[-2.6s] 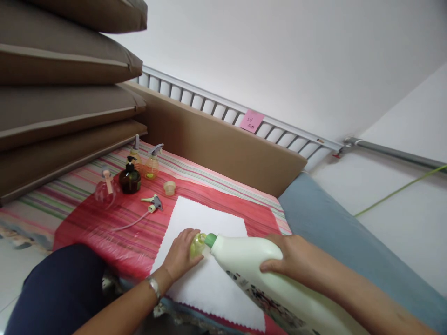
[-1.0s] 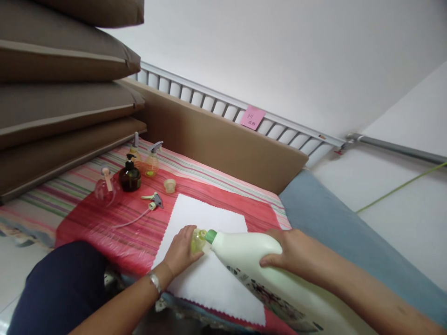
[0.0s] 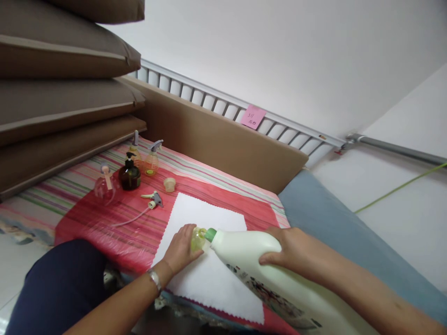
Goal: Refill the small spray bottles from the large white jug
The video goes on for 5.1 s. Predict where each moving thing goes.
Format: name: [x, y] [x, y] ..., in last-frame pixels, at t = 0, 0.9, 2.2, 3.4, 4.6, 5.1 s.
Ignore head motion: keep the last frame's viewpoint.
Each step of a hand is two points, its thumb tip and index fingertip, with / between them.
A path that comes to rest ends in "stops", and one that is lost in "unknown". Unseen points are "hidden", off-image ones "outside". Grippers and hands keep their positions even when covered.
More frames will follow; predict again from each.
large white jug with green spout: [278, 274] [279, 275] [223, 201] stops
round yellow spray bottle: [198, 240] [197, 239] [146, 207] [139, 202] [175, 228] [174, 228]
gray and pale green trigger spray head with tube: [154, 199] [154, 199] [154, 199] [154, 188] [181, 201] [186, 205]
left hand: [200, 250]/[199, 227] [200, 250]/[198, 226] [152, 211]/[144, 194] [143, 210]/[137, 190] [176, 242]/[175, 214] [175, 242]/[175, 215]
right hand: [263, 257]/[263, 244] [263, 259]/[264, 247] [225, 203]/[229, 207] [156, 188]/[161, 189] [177, 201]/[185, 197] [181, 210]/[184, 206]

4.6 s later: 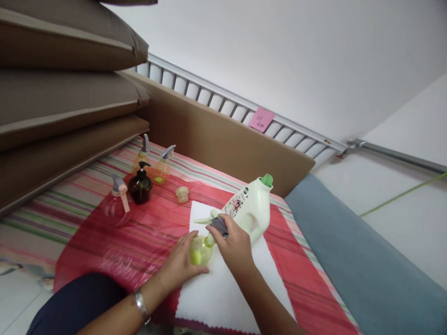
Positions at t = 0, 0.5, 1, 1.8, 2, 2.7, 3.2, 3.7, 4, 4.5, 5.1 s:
round yellow spray bottle: [200, 250] [200, 251] [198, 250] [198, 252] [199, 252] [195, 259] [203, 261] [206, 259] [204, 259] [198, 255] [198, 256]
gray and pale green trigger spray head with tube: [217, 224] [222, 229] [211, 229] [208, 230] [212, 233] [209, 233] [217, 224] [220, 229] [217, 229] [215, 229] [212, 231]
left hand: [205, 268]/[199, 232] [204, 268]/[198, 234] [203, 269]/[197, 235] [204, 269]/[197, 235] [204, 269]/[198, 235] [196, 239]/[201, 227] [216, 229]/[208, 235] [214, 231]/[209, 231] [209, 231]/[206, 232] stops
right hand: [211, 224]/[216, 218] [216, 235]/[216, 228] [206, 240]/[207, 232] [203, 240]/[203, 235] [205, 240]/[207, 235] [199, 241]/[205, 237] [202, 237]/[207, 236] [203, 240]/[206, 233] [200, 242]/[205, 230] [194, 239]/[199, 230] [195, 244]/[201, 233]

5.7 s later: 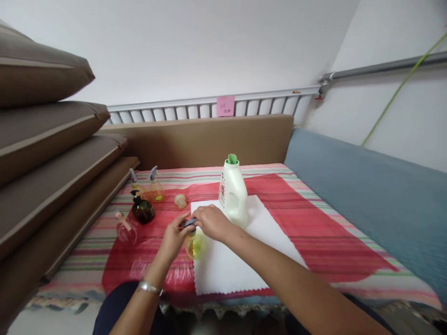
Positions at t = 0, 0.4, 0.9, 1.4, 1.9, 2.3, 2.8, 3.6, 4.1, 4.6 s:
gray and pale green trigger spray head with tube: [190, 223] [190, 225] [190, 227] [195, 223] [195, 216] [191, 224] [196, 221] [195, 223] [195, 225] [194, 232]
left hand: [193, 227]/[191, 218] [196, 233]/[191, 227] [195, 236]/[190, 232] [198, 234]/[193, 227] [200, 235]/[194, 226] [200, 235]/[194, 226] [202, 234]/[195, 224] stops
right hand: [194, 222]/[193, 221] [193, 224]/[194, 224] [192, 224]/[192, 225] [199, 221]/[197, 220] [198, 213]/[199, 214] [194, 222]/[193, 223] [200, 219]/[198, 219] [198, 223]/[196, 221] [195, 219]/[189, 214] [197, 226]/[196, 228]

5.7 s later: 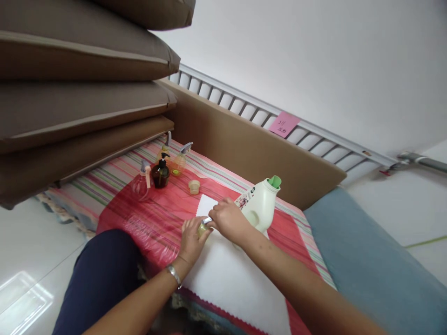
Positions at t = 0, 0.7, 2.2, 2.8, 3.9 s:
round yellow spray bottle: [203, 232] [199, 233] [198, 235] [198, 231] [193, 233]
left hand: [209, 228]/[207, 222] [202, 228]/[203, 222] [199, 231]/[201, 223] [197, 231]/[198, 222] [200, 237]/[195, 219]
right hand: [205, 218]/[212, 220] [201, 225]/[200, 219] [199, 224]/[200, 221] [199, 226]/[205, 217] [200, 223]/[202, 217]

